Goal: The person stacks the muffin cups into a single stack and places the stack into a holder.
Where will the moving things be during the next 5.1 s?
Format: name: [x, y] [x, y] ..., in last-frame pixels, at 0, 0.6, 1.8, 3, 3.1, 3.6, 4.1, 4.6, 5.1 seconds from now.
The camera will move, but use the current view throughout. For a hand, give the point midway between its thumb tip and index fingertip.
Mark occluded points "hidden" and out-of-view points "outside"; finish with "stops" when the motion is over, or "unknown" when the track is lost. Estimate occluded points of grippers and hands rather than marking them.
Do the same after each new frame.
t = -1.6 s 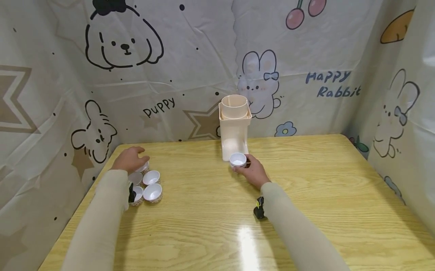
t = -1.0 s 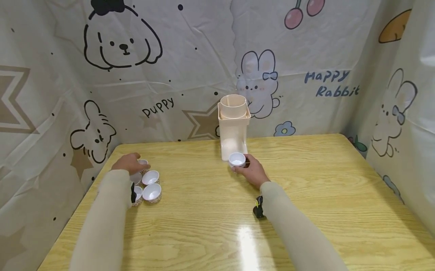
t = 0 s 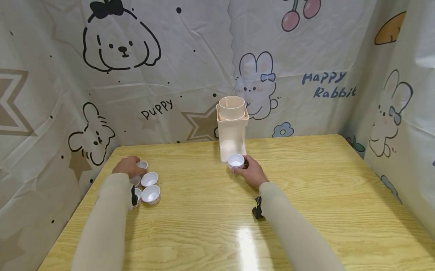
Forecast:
white muffin cup: [141, 167] [141, 164] [165, 150] [197, 152] [198, 153] [215, 148] [234, 149] stops
left hand: [145, 165] [145, 162] [170, 150] [199, 152] [201, 152] [217, 148] [235, 149] [236, 153] [237, 152]

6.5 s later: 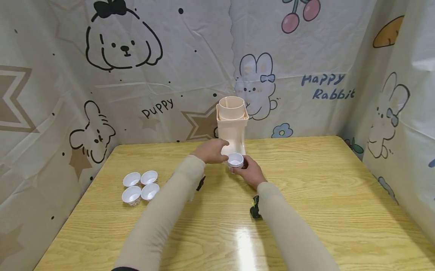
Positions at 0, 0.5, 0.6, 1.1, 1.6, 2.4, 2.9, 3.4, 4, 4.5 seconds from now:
white muffin cup: [132, 180] [132, 180] [132, 180] [132, 180] [132, 180] [131, 181] [130, 180] [131, 178] [140, 161] [157, 155]
left hand: [228, 151] [209, 149] [203, 150] [159, 148] [136, 166] [139, 178] [137, 176] [136, 177] [146, 160] [162, 153]

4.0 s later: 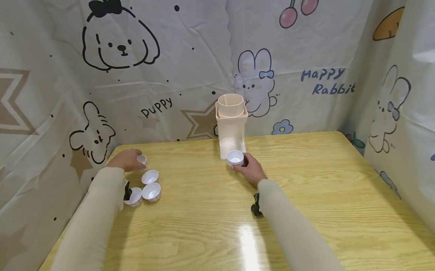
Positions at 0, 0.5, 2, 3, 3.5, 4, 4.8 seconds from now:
white muffin cup: [140, 160] [157, 154] [233, 149] [236, 153] stops
left hand: [146, 160] [162, 152] [234, 149] [238, 152] [238, 150] [227, 149] [190, 160]

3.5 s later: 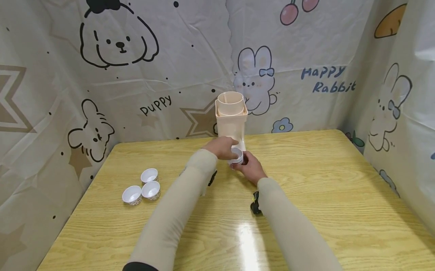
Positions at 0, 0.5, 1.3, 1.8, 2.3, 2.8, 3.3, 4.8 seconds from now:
white muffin cup: [151, 190] [151, 190] [151, 190] [151, 190] [151, 190] [152, 190] [155, 190] [193, 160]
left hand: [237, 149] [226, 148] [189, 158] [164, 181] [157, 188] [158, 188] [161, 187] [197, 157]

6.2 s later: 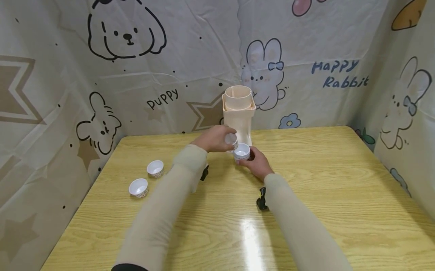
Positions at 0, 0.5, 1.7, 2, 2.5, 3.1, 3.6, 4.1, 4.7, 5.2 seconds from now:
white muffin cup: [231, 140] [241, 142] [242, 147] stops
left hand: [234, 140] [243, 142] [245, 145] [240, 143] [221, 141] [179, 146] [151, 163] [146, 179] [146, 185] [149, 185]

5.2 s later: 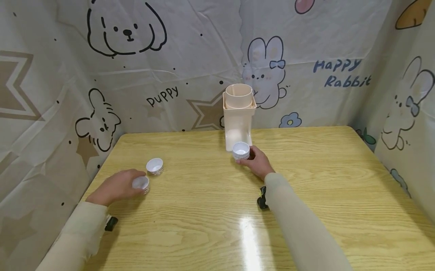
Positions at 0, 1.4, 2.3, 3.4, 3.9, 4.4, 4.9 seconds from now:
white muffin cup: [141, 184] [192, 162] [217, 148] [242, 144] [242, 145] stops
left hand: [148, 183] [197, 160] [221, 148] [245, 143] [244, 144] [243, 144] [226, 142]

